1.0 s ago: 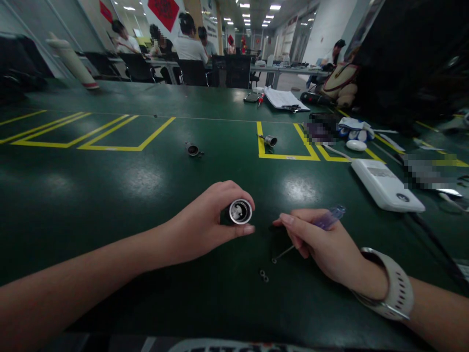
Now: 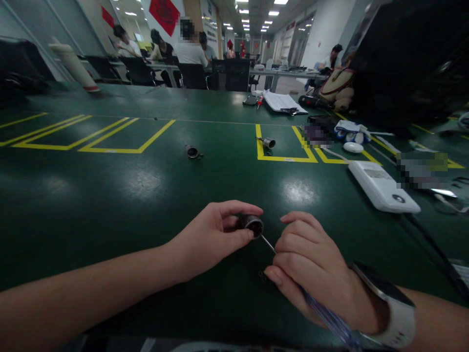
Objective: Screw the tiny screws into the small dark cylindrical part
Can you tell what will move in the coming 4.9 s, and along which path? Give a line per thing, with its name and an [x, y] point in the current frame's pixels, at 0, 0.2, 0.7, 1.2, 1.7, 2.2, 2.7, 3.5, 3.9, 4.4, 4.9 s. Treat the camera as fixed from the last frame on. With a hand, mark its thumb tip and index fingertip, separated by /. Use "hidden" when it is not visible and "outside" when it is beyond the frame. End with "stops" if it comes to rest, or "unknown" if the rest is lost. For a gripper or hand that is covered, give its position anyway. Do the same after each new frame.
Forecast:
small dark cylindrical part: [251, 226] [250, 227] [252, 229] [253, 229] [255, 228] [253, 229] [249, 218] [249, 207] [252, 207] [256, 216] [253, 222]
purple-handled screwdriver: [308, 297] [303, 302] [303, 301] [306, 297] [305, 295] [298, 304] [321, 229] [315, 261] [314, 272] [315, 283] [307, 296]
tiny ring-shaped screw: [260, 274] [260, 274] [260, 274] [260, 274] [260, 274] [260, 274] [260, 274] [260, 274] [257, 252] hidden hidden
left hand: [257, 238]/[263, 214] [258, 233]/[263, 218] [260, 233]/[268, 218] [257, 240]/[269, 216] [259, 239]/[269, 215] [259, 231]/[273, 219] [253, 225]/[260, 204] [256, 213]/[256, 193] [256, 215]/[258, 195] [264, 229]/[266, 207] [262, 224]/[266, 211]
right hand: [269, 267]/[278, 280] [265, 269]/[277, 284] [267, 268]/[277, 288] [269, 267]/[275, 284] [270, 268]/[272, 281] [261, 267]/[276, 285] [293, 216]/[292, 246] [271, 255]/[283, 288] [276, 251]/[277, 276] [281, 253]/[273, 258] [270, 258]/[267, 264]

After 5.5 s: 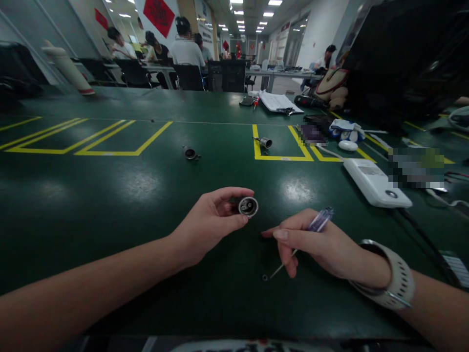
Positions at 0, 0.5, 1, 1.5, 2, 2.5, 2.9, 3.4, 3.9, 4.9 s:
small dark cylindrical part: [247, 206] [247, 206] [251, 204] [254, 217] [252, 221] [252, 223] [251, 221] [253, 220] [252, 220] [229, 171]
purple-handled screwdriver: [306, 235] [310, 253] [317, 287] [309, 278] [303, 289] [299, 281] [300, 291] [296, 287] [294, 289] [271, 175]
tiny ring-shaped screw: [265, 278] [265, 278] [257, 227] hidden hidden hidden hidden hidden hidden hidden
left hand: [255, 220]/[255, 194] [254, 219]/[250, 196] [253, 206]/[255, 190] [258, 222]/[261, 206] [258, 219]/[260, 212] [257, 221]/[260, 215] [256, 219]/[258, 212] [260, 219]/[262, 209] [258, 221]/[258, 211] [244, 177]/[235, 171]
right hand: [274, 232]/[286, 267] [270, 247]/[283, 286] [284, 260]/[275, 268] [274, 248]/[270, 255] [268, 255]/[264, 262] [267, 252]/[263, 257] [267, 255]/[263, 263] [266, 247]/[264, 256] [264, 249]/[263, 257] [257, 174]/[250, 175]

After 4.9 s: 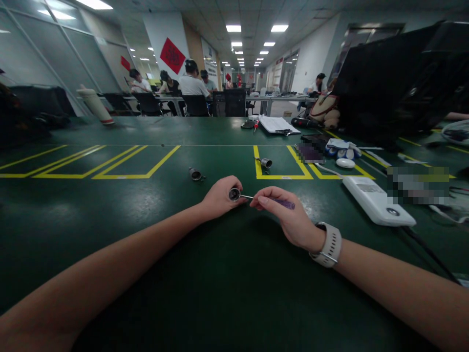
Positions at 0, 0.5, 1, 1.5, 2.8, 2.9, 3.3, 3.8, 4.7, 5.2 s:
small dark cylindrical part: [234, 195] [235, 196] [235, 199] [236, 202] stops
purple-handled screwdriver: [271, 200] [263, 212] [268, 201] [263, 212] [268, 206] [266, 211] [265, 203] [264, 206] [268, 208] [267, 211]
left hand: [248, 200]/[239, 194] [244, 199]/[238, 198] [242, 202]/[240, 201] [239, 202]/[240, 204] [240, 204]/[240, 204] stops
right hand: [259, 200]/[253, 200] [251, 215]/[244, 207] [259, 200]/[248, 200] [252, 213]/[244, 212] [258, 206]/[249, 205] [256, 212]/[247, 210] [260, 201]/[253, 203] [265, 201]/[257, 205] [257, 208]/[246, 207] [255, 211]/[245, 209]

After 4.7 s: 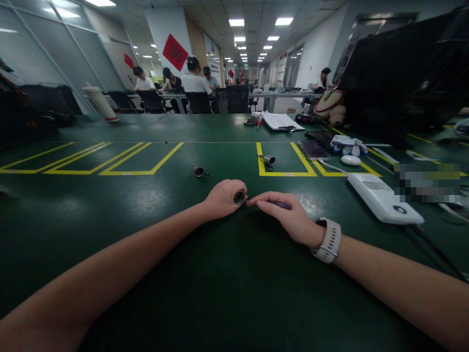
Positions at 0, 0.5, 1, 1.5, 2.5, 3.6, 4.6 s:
right hand: [259, 203]/[248, 202] [258, 206]/[248, 204] [257, 210]/[247, 208] [262, 200]/[252, 202] [268, 195]/[262, 199] [264, 198]/[255, 202] [265, 194]/[258, 198]

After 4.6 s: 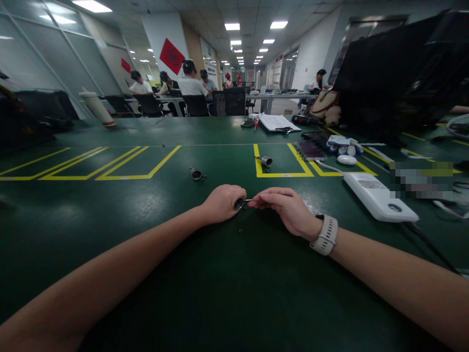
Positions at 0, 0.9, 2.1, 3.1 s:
small dark cylindrical part: [239, 203] [238, 204] [191, 167] hidden
purple-handled screwdriver: [265, 199] [264, 201] [230, 199] [279, 166]
left hand: [241, 203]/[240, 205] [241, 204]/[240, 205] [200, 170]/[200, 165] [214, 183]/[204, 190]
right hand: [260, 195]/[253, 200] [263, 197]/[258, 204] [218, 219]/[218, 203] [280, 175]/[278, 178]

